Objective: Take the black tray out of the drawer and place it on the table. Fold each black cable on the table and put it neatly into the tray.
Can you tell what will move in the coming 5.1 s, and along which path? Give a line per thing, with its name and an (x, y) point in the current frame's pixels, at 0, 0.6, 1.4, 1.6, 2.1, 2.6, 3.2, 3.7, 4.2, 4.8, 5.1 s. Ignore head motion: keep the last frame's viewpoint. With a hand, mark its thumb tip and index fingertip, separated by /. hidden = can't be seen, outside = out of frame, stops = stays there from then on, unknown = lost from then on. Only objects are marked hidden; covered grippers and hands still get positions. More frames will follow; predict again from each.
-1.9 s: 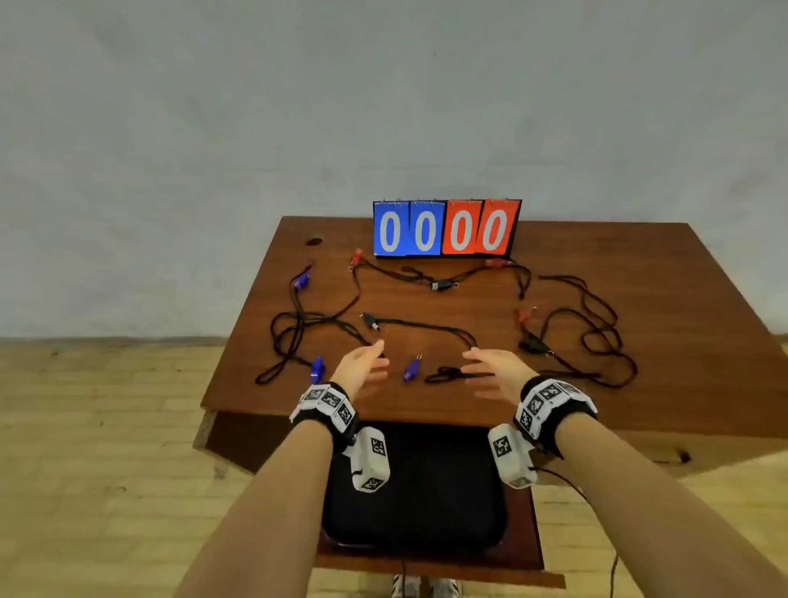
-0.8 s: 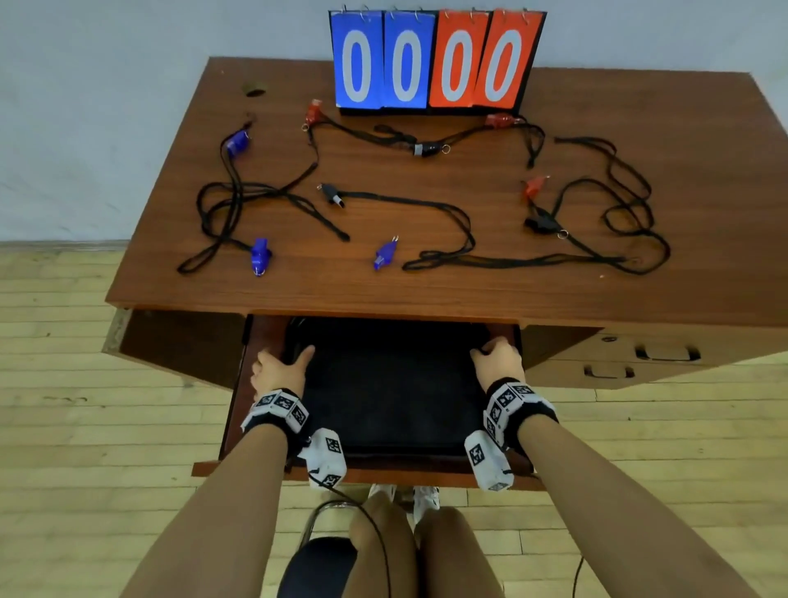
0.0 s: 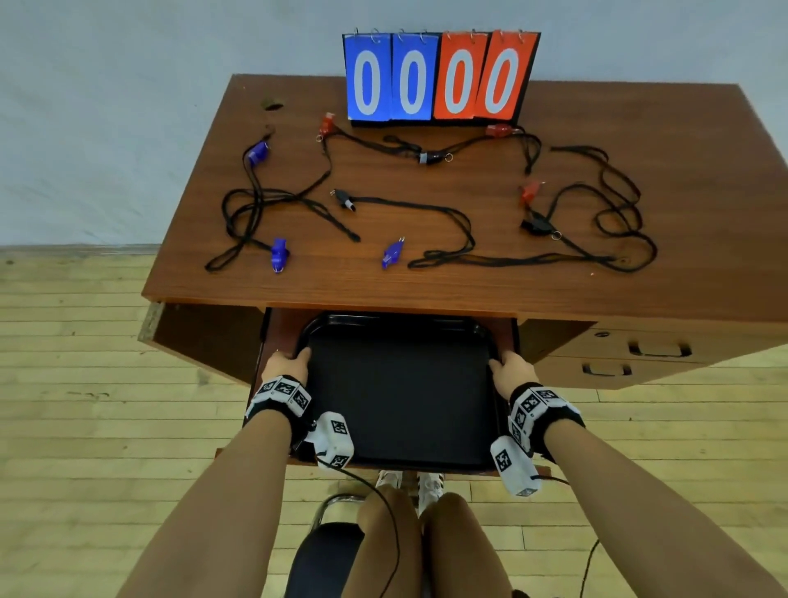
black plastic tray: (400, 390) (422, 353) (429, 281) (422, 258) (415, 243) stops
black cable: (433, 208) (433, 208) (433, 208) (433, 208) (433, 208) (433, 208) (373, 206) (388, 174) (397, 88) (428, 119) (420, 152)
left hand: (308, 349)/(295, 361) (309, 300)/(300, 313) (326, 255)/(326, 256) (325, 229)/(323, 231) (326, 208)/(323, 214) (320, 175)/(317, 175) (356, 159)/(357, 157) (361, 166)/(360, 168) (361, 97)/(358, 101) (326, 112)/(332, 110) (284, 138)/(287, 135)
right hand: (492, 360)/(498, 366) (532, 315)/(534, 327) (523, 258)/(526, 270) (515, 237)/(520, 250) (504, 215)/(511, 229) (466, 164)/(467, 168) (403, 178)/(400, 171) (405, 160)/(405, 157) (425, 84)/(427, 93) (522, 150)/(519, 144) (558, 178)/(552, 176)

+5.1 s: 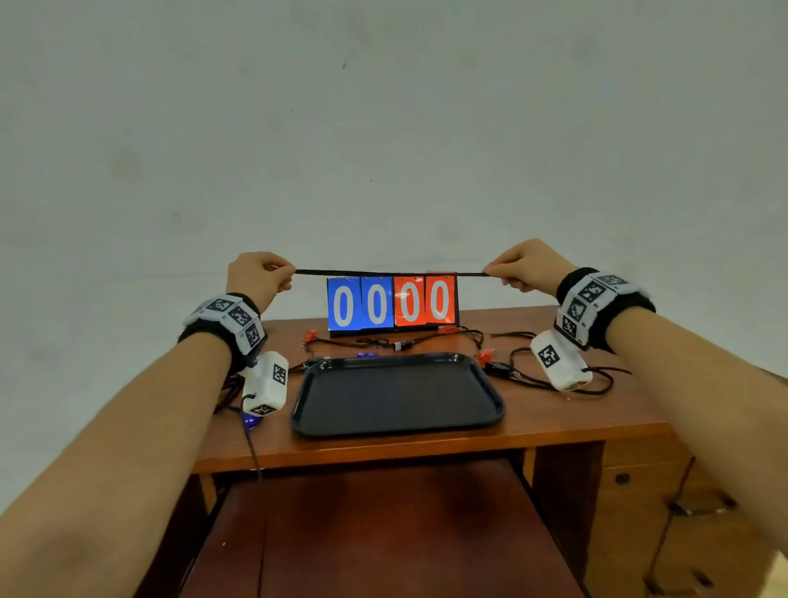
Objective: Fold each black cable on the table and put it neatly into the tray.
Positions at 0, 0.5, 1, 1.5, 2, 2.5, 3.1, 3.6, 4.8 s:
black cable: (389, 274) (378, 338) (384, 356) (388, 355) (390, 352) (399, 347) stops
black cable: (597, 391) (597, 391) (597, 391) (597, 391) (597, 391) (597, 391) (597, 391) (582, 371) (606, 297)
left hand: (290, 267)/(292, 269) (286, 348)/(287, 351) (295, 361)/(296, 364) (301, 361)/(305, 364) (303, 361)/(306, 364) (348, 315)/(349, 314) (523, 345)/(521, 340) (549, 372)/(555, 369) (537, 291)/(540, 300)
right hand: (489, 268)/(486, 274) (473, 327)/(471, 328) (468, 352)/(470, 354) (474, 356)/(477, 357) (472, 351)/(473, 352) (477, 324)/(481, 325) (576, 363)/(574, 363) (583, 395)/(588, 393) (631, 312)/(630, 312)

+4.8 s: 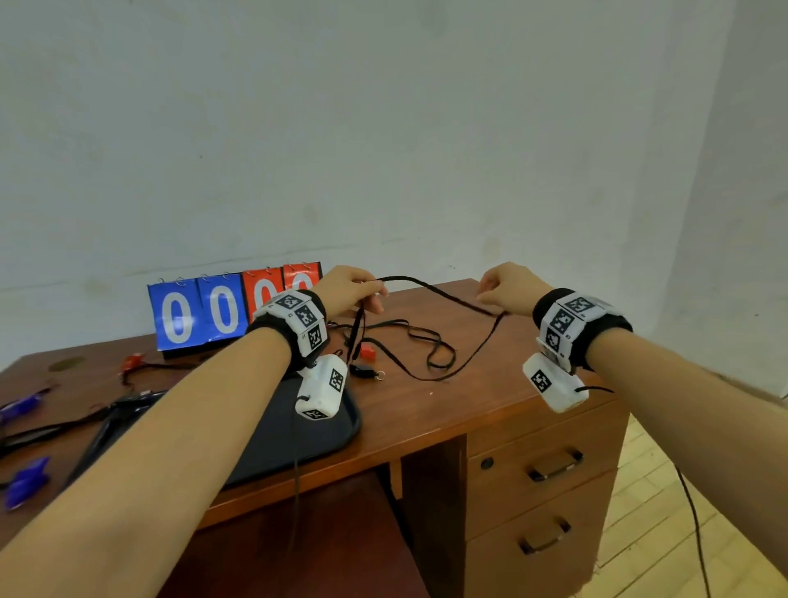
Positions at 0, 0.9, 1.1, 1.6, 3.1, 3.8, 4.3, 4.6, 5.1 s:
black cable: (437, 291) (419, 344) (437, 343) (465, 325) (464, 263) (468, 296) (412, 309) (369, 325) (316, 360)
black cable: (412, 374) hidden hidden (401, 372) (360, 372) (388, 405) stops
left hand: (381, 284)/(386, 293) (404, 286)/(412, 297) (406, 308)/(405, 308) (429, 343)/(428, 348) (392, 332)/(396, 345) (390, 308)/(399, 319) (391, 284)/(400, 289) (350, 282)/(359, 281) (301, 286)/(307, 273)
right hand: (478, 296)/(478, 296) (396, 347)/(406, 357) (420, 313)/(417, 327) (442, 284)/(433, 300) (471, 234)/(459, 236) (462, 275)/(450, 283) (405, 285)/(399, 294) (357, 280)/(359, 306) (300, 284)/(299, 291)

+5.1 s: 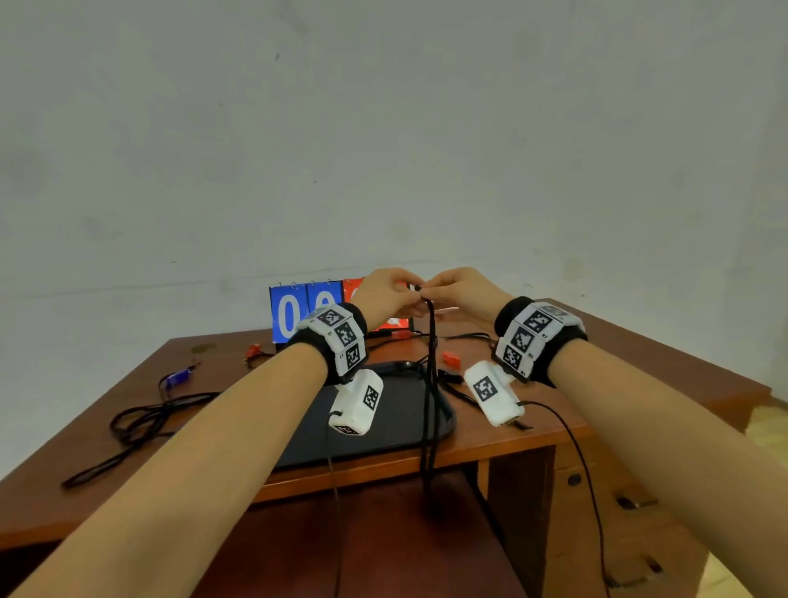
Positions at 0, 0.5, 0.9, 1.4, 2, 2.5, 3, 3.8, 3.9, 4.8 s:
black cable: (431, 358) (428, 349) (338, 310) (321, 351) (321, 365) (322, 366) (321, 367) (350, 377) stops
black cable: (465, 397) (465, 397) (465, 397) (465, 397) (465, 397) (465, 397) (465, 397) (465, 397) (465, 397) (501, 392)
left hand: (420, 293)/(424, 282) (377, 280)/(379, 286) (282, 303)/(279, 309) (235, 359)/(233, 357) (239, 385)/(242, 386) (238, 384)/(241, 385) (232, 383)/(236, 383) (328, 355)/(331, 349) (354, 356)/(356, 350) (457, 371)/(465, 364)
right hand: (420, 292)/(417, 297) (390, 284)/(392, 299) (411, 307)/(416, 317) (422, 346)/(426, 347) (422, 366)/(423, 367) (422, 368)/(427, 367) (420, 367)/(429, 366) (461, 345)/(468, 352) (474, 351)/(479, 356) (482, 381)/(483, 379)

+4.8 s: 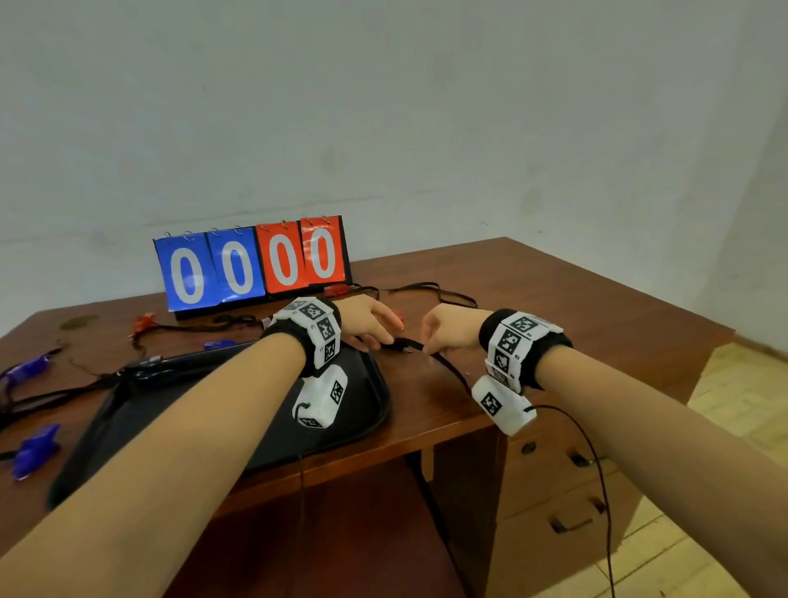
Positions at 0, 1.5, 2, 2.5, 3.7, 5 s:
black cable: (446, 364) (215, 302) (90, 335) (123, 360) (189, 357) (174, 358)
left hand: (393, 339)/(404, 328) (236, 259)/(234, 285) (134, 307)/(129, 316) (61, 384)/(59, 386) (107, 384)/(110, 383) (96, 384)/(101, 382)
right hand: (424, 349)/(425, 346) (305, 274)/(301, 262) (240, 283)/(252, 305) (299, 305)/(302, 313) (354, 334)/(363, 338) (342, 325)/(357, 331)

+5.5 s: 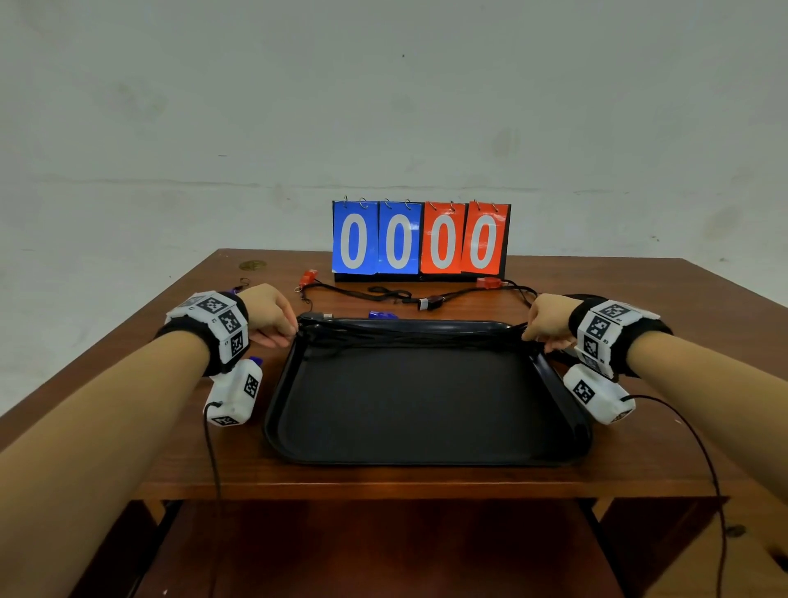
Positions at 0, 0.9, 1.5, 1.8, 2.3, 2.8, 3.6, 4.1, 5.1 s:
black cable: (412, 333) (416, 339) (458, 356) (458, 356) (458, 356) (458, 356) (458, 356) (458, 356) hidden
black cable: hidden hidden (712, 342) (712, 342) (746, 335) outside outside (612, 359) (441, 425)
left hand: (290, 331)/(294, 331) (290, 313)/(286, 312) (467, 315)/(469, 311) (606, 323)/(607, 316) (669, 340)/(660, 331) (717, 340)/(707, 357) (728, 255)/(699, 295) (491, 309)/(479, 360) (402, 333)/(402, 332)
right hand: (526, 339)/(534, 342) (532, 324)/(542, 328) (659, 337)/(662, 346) (721, 367)/(719, 371) (685, 384)/(685, 380) (756, 305)/(771, 305) (774, 281)/(735, 264) (586, 313)/(555, 339) (411, 346)/(392, 373)

